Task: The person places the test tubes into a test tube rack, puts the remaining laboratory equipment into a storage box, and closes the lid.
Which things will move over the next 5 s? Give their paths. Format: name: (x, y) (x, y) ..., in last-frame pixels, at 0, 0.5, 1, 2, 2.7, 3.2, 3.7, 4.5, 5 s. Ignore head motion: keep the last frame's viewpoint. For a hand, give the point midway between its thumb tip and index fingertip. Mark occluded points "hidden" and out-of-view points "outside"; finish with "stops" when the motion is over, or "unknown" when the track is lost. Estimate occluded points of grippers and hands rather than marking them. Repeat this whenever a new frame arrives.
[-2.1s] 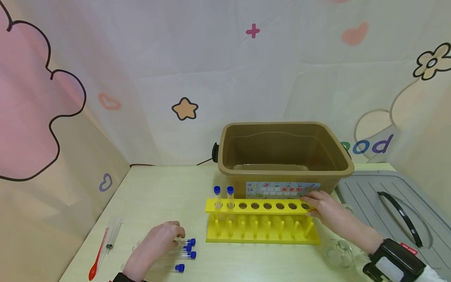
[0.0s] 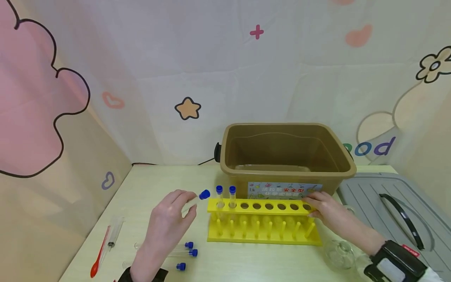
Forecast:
clear test tube with blue cap: (182, 210) (197, 203) (221, 196) (242, 195) (244, 200) (245, 203) (245, 205) (244, 207) (245, 208)
left hand: (200, 197) (212, 188) (225, 184) (245, 186) (248, 189) (249, 190) (248, 190) (247, 192) (244, 200)

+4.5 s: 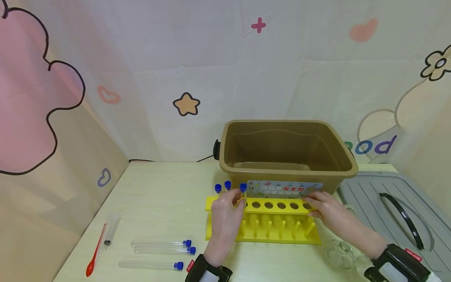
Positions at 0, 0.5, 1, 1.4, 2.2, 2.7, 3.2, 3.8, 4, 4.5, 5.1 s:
clear test tube with blue cap: (161, 244) (161, 244) (161, 244) (161, 244) (161, 244) (161, 244) (161, 244) (162, 243) (162, 242) (162, 227) (162, 215)
left hand: (246, 191) (244, 199) (225, 210) (198, 222) (182, 236) (184, 235) (183, 234) (186, 235) (186, 232) (183, 219) (182, 198)

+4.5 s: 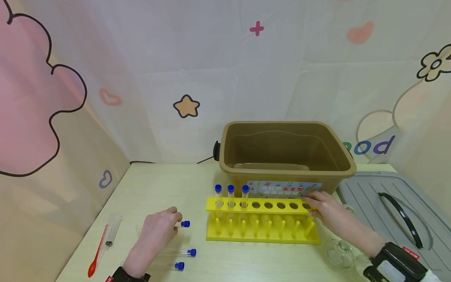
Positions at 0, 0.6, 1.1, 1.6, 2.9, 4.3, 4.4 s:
clear test tube with blue cap: (163, 227) (163, 214) (173, 216) (194, 216) (250, 197) (257, 205) (257, 206)
left hand: (184, 219) (183, 198) (188, 200) (201, 202) (250, 190) (262, 190) (261, 190)

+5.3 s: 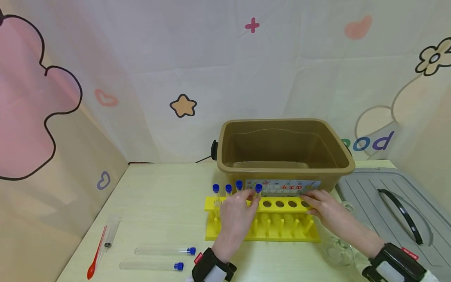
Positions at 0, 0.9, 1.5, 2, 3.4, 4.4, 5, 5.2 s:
clear test tube with blue cap: (165, 251) (165, 251) (165, 251) (165, 251) (167, 243) (177, 236) (198, 221) (208, 217)
left hand: (259, 192) (231, 207) (192, 242) (187, 246) (186, 233) (196, 224) (215, 208) (223, 203)

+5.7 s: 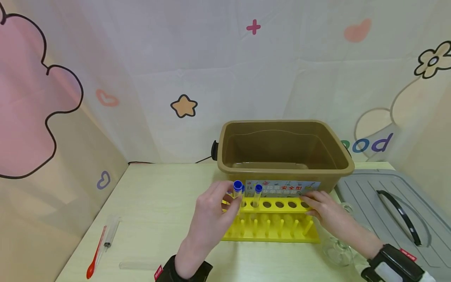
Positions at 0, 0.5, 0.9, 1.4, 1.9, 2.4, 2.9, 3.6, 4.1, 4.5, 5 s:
clear test tube with blue cap: (237, 201) (259, 196) (265, 198) (266, 203) (269, 206) stops
left hand: (243, 193) (261, 190) (267, 190) (270, 193) (272, 192) (274, 190) (273, 192) (272, 194) (269, 200) (255, 210) (225, 225)

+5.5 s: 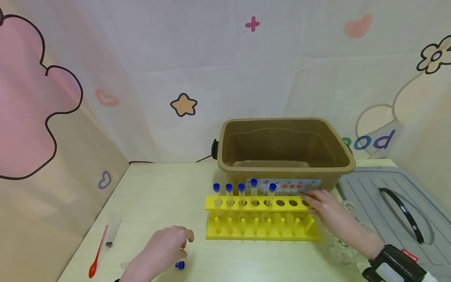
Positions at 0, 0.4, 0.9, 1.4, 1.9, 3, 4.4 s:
clear test tube with blue cap: (152, 265) (152, 265) (152, 265) (152, 265) (153, 265) (177, 241) (217, 219)
left hand: (194, 244) (176, 252) (177, 257) (180, 256) (182, 254) (201, 229) (239, 205)

